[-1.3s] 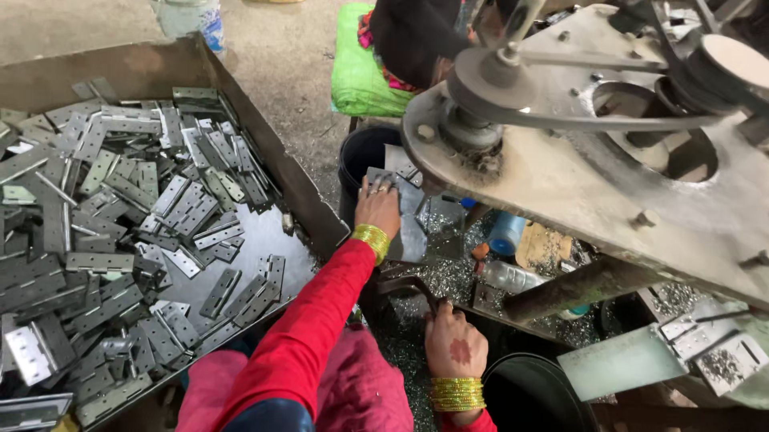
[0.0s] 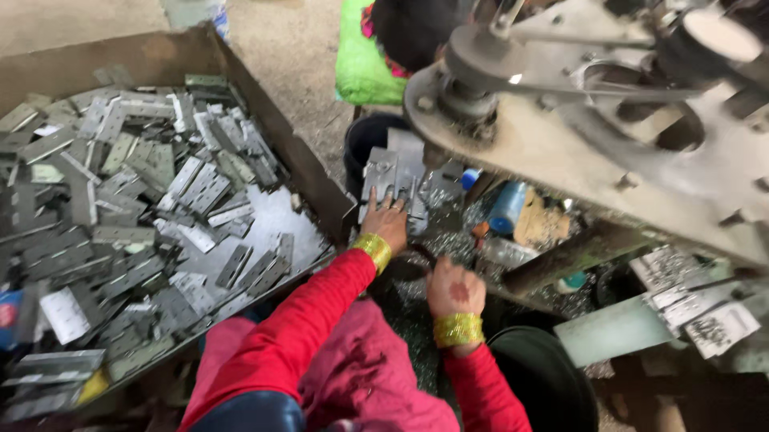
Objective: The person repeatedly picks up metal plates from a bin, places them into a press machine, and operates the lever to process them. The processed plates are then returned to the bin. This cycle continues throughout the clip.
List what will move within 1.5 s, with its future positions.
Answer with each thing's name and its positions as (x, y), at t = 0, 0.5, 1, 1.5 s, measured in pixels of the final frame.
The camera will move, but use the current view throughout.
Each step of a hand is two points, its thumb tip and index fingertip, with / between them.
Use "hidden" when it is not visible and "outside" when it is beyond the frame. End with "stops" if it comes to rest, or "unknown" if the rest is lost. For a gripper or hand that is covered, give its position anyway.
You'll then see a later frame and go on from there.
left hand: (401, 227)/(405, 207) (420, 214)/(425, 201) (403, 236)/(398, 229) (404, 225)/(395, 216)
right hand: (428, 272)/(445, 271) (428, 276)/(445, 275) (419, 285)/(443, 276) (446, 287)/(433, 281)

